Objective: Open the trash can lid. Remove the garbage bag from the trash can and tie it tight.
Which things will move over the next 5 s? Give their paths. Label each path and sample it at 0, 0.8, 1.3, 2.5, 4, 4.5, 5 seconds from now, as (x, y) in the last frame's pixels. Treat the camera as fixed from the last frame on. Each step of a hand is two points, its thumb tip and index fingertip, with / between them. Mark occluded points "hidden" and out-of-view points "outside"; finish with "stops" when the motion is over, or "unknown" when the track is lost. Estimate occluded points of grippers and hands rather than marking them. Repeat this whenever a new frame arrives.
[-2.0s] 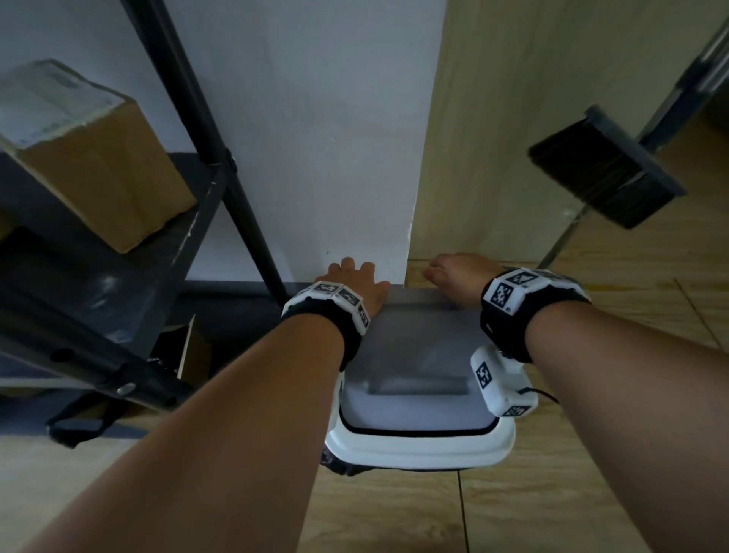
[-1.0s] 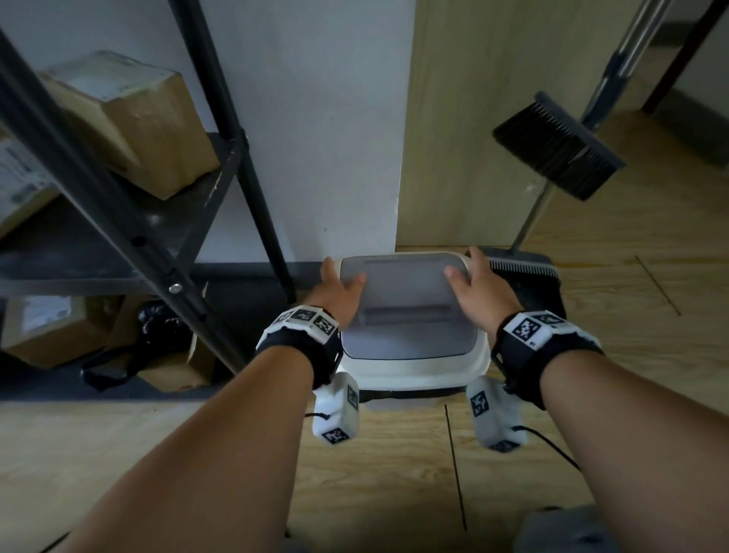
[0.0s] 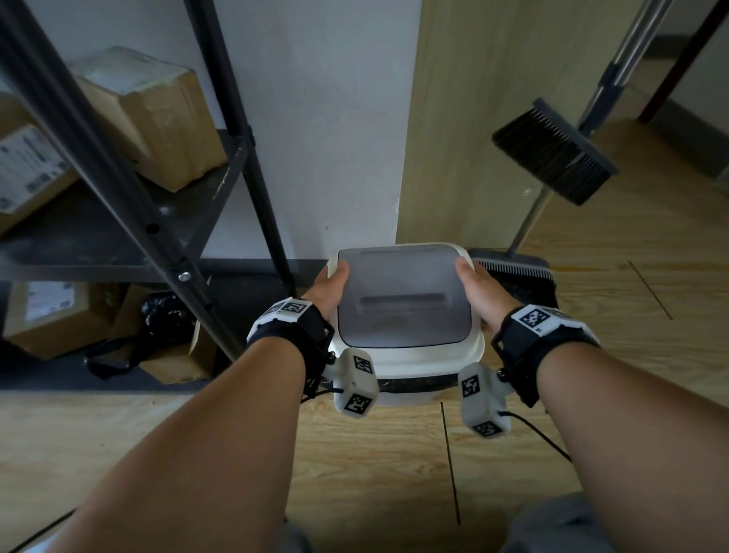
white and gray trash can lid: (403, 307) (427, 260) (456, 268) (519, 335) (506, 383) stops
black garbage bag: (410, 384) (410, 384) (410, 384) (410, 384) (400, 317) stops
left hand: (349, 258)/(347, 267) (364, 247)/(360, 245) (402, 242)/(398, 246) (466, 288)/(483, 282) (318, 291)/(317, 291) (322, 308)/(326, 309) (321, 293)/(322, 297)
right hand: (456, 251)/(452, 260) (470, 295)/(472, 278) (511, 295)/(509, 291) (510, 365)/(514, 372) (476, 308)/(472, 318) (475, 307)/(470, 321) (484, 309)/(486, 311)

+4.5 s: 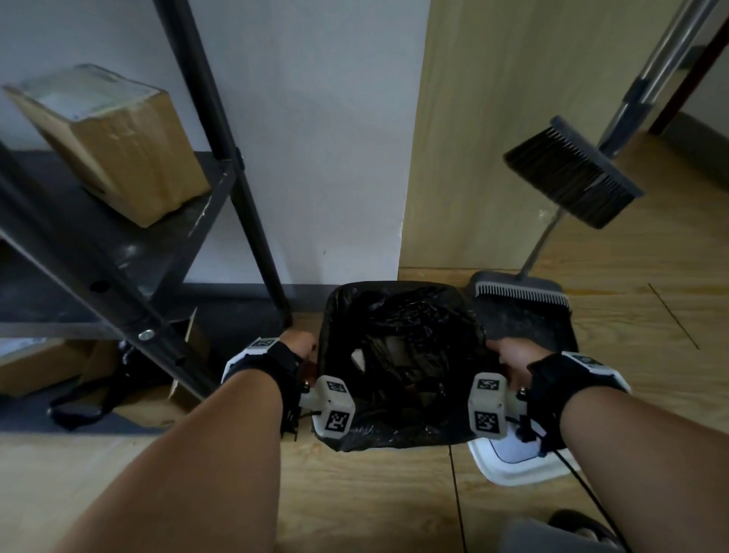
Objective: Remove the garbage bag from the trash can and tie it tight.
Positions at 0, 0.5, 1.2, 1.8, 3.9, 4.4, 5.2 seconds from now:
black garbage bag: (401, 365) (402, 362) (400, 359) (402, 357) (396, 367) (387, 372) (375, 379)
left hand: (318, 342)/(321, 346) (316, 328)/(318, 332) (332, 331)/(310, 339) (340, 306)/(344, 302) (315, 314)/(309, 321) unknown
right hand: (487, 344)/(482, 360) (497, 347)/(500, 351) (469, 332)/(484, 340) (468, 326)/(476, 329) (487, 343)/(495, 349) (406, 282)/(399, 286) (380, 292)/(357, 291)

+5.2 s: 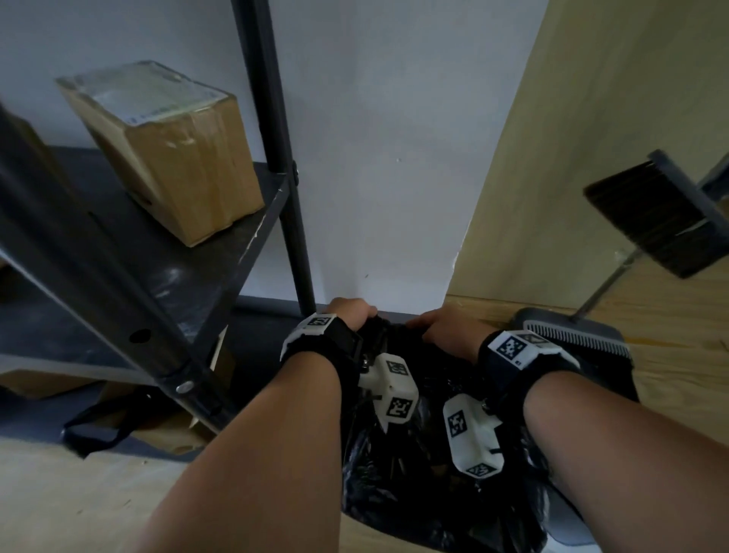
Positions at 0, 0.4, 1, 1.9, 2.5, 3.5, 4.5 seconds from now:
black garbage bag: (427, 439) (427, 443) (433, 445) (447, 413) (461, 430) (469, 411) (486, 426)
left hand: (374, 313)/(365, 312) (402, 309)/(380, 318) (422, 320)/(440, 311) (455, 351)/(426, 332) (394, 376)/(384, 393) (423, 268)/(417, 280) (416, 232)/(416, 252)
right hand: (433, 332)/(405, 327) (431, 338)/(405, 327) (461, 367)/(465, 335) (512, 381)/(541, 394) (527, 380)/(528, 372) (549, 356)/(559, 362) (570, 212)/(546, 210)

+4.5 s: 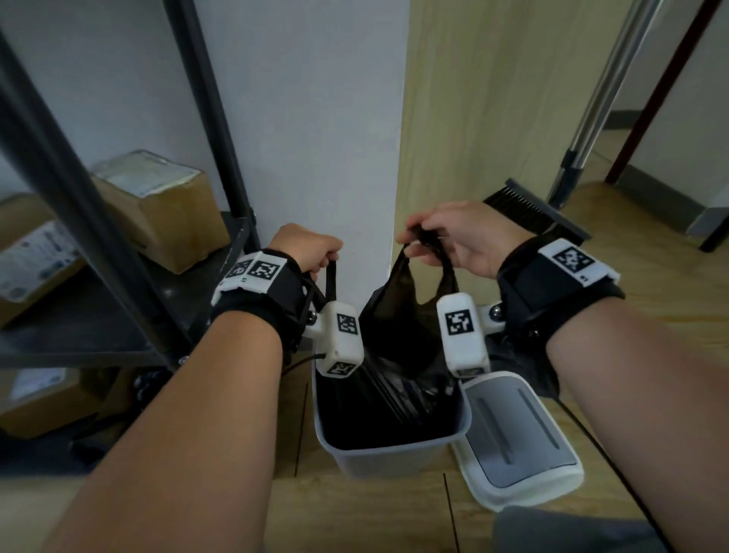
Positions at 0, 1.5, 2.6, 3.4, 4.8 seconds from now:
left hand: (338, 248)/(336, 261) (375, 277)/(367, 263) (382, 319)/(395, 300) (344, 294)/(348, 293) (357, 302)/(361, 304)
right hand: (425, 225)/(408, 225) (382, 254)/(372, 250) (410, 313)/(410, 316) (411, 317)/(402, 308) (405, 299)/(398, 304)

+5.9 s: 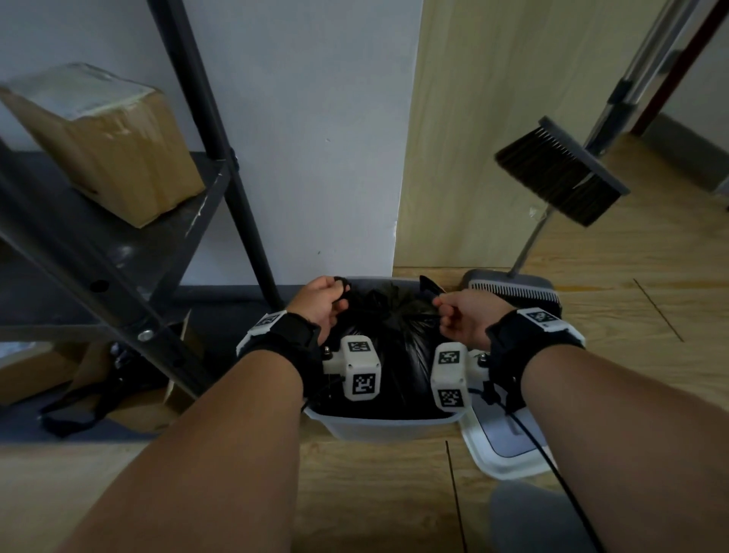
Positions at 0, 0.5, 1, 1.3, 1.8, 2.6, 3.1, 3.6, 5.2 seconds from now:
left hand: (341, 283)/(344, 285) (377, 270)/(379, 270) (390, 294)/(399, 291) (407, 288)/(400, 296) (389, 291)/(391, 290) (383, 310)/(394, 284) (389, 311)/(386, 310) (378, 322)/(379, 310) (325, 322)/(315, 314)
right hand: (439, 299)/(433, 302) (412, 259)/(406, 266) (395, 251)/(394, 252) (397, 252)/(390, 246) (402, 305)/(376, 286) (390, 295)/(389, 298) (392, 294)/(394, 298) (394, 303)/(392, 308) (375, 312)/(387, 298)

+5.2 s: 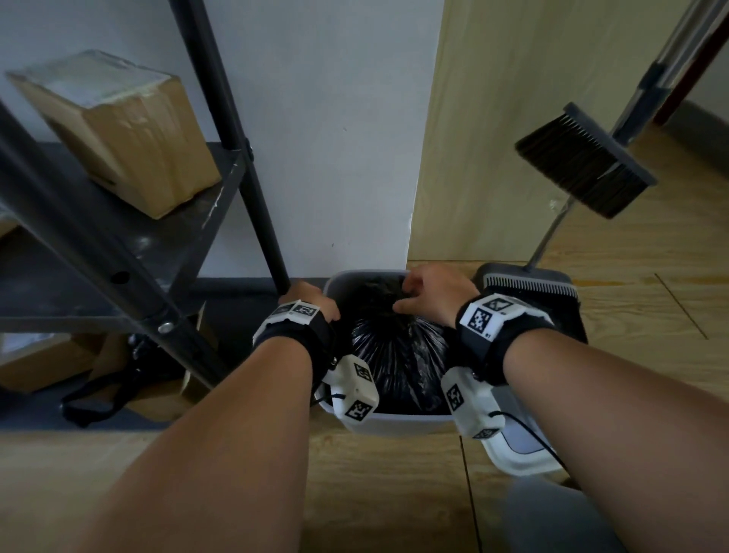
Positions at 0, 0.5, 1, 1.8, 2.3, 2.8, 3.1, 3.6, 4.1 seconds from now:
black garbage bag: (395, 351) (386, 353) (391, 348) (388, 328) (470, 239) (565, 251) (552, 266) (531, 276) (500, 279)
left hand: (339, 315)/(329, 307) (330, 310)/(326, 314) (332, 318)/(332, 311) (328, 323)/(326, 331) (403, 210)/(393, 198) (532, 231)/(524, 211) (522, 264)/(524, 239) (501, 282)/(505, 265) (471, 272)/(476, 256)
right hand: (392, 306)/(403, 292) (379, 345)/(402, 333) (399, 318)/(407, 322) (415, 259)/(404, 263) (550, 105)/(535, 114) (636, 152)/(614, 157) (588, 210)/(578, 217) (550, 268)/(531, 258) (552, 258)/(527, 246)

